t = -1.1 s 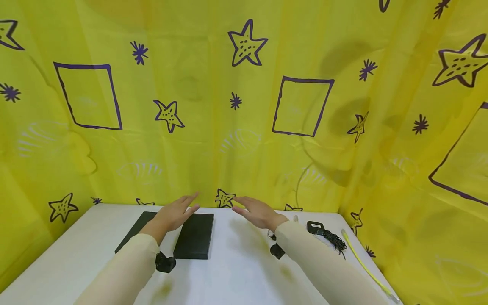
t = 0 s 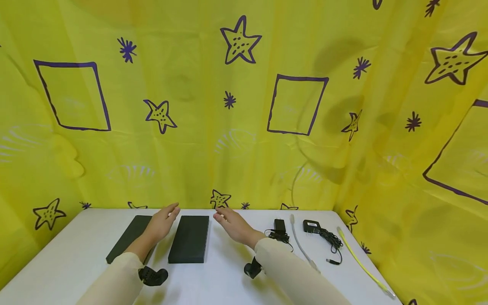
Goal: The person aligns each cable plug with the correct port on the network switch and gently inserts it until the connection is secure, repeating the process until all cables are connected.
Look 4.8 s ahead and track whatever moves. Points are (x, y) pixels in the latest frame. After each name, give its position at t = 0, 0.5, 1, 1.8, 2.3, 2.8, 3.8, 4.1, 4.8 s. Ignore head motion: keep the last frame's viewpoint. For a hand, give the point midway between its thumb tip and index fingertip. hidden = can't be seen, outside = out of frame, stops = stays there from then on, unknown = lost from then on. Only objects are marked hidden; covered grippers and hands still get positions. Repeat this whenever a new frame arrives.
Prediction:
black network switch: (189, 238) (189, 238) (189, 238) (189, 238) (189, 238) (190, 238) (200, 241) (205, 242) (216, 242)
left hand: (181, 206) (178, 212) (182, 217) (181, 225) (181, 226) (181, 227) (191, 230) (196, 231) (205, 231)
right hand: (218, 211) (213, 221) (209, 229) (207, 238) (206, 239) (207, 240) (219, 243) (224, 243) (234, 243)

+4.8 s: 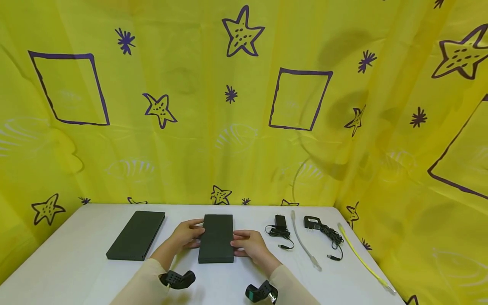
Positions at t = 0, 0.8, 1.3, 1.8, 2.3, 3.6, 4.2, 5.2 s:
black network switch: (217, 238) (224, 237) (224, 237) (223, 237) (224, 237) (225, 237) stops
left hand: (206, 227) (213, 228) (212, 239) (212, 243) (212, 242) (213, 240) stops
right hand: (235, 239) (242, 239) (241, 239) (243, 232) (240, 219) (246, 223) (250, 226) (241, 220)

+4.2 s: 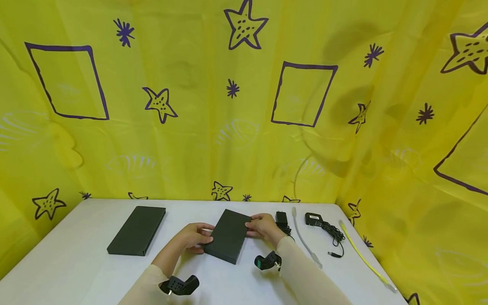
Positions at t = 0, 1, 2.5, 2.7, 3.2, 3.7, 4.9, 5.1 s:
left hand: (216, 236) (216, 236) (211, 242) (209, 240) (207, 234) (207, 230) stops
right hand: (251, 223) (242, 217) (243, 216) (244, 217) (247, 219) (250, 224) stops

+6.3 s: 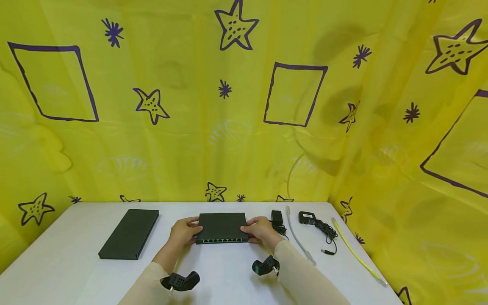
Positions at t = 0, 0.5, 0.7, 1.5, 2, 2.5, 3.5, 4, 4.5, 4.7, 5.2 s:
right hand: (246, 228) (246, 221) (246, 220) (247, 221) (261, 219) (276, 233) (281, 247) (281, 246) (275, 245) (273, 245) (264, 245)

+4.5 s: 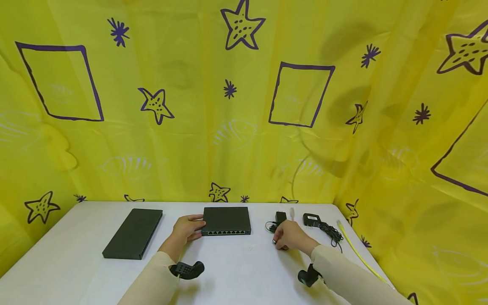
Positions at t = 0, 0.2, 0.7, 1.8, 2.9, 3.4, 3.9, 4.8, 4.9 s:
right hand: (280, 247) (277, 247) (268, 247) (255, 246) (251, 241) (251, 239) stops

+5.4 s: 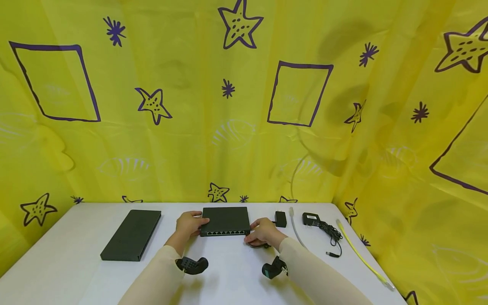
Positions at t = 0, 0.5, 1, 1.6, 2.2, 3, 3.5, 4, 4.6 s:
right hand: (251, 237) (250, 236) (251, 235) (251, 236) (251, 234) (279, 217) (288, 217) (287, 218) (284, 219)

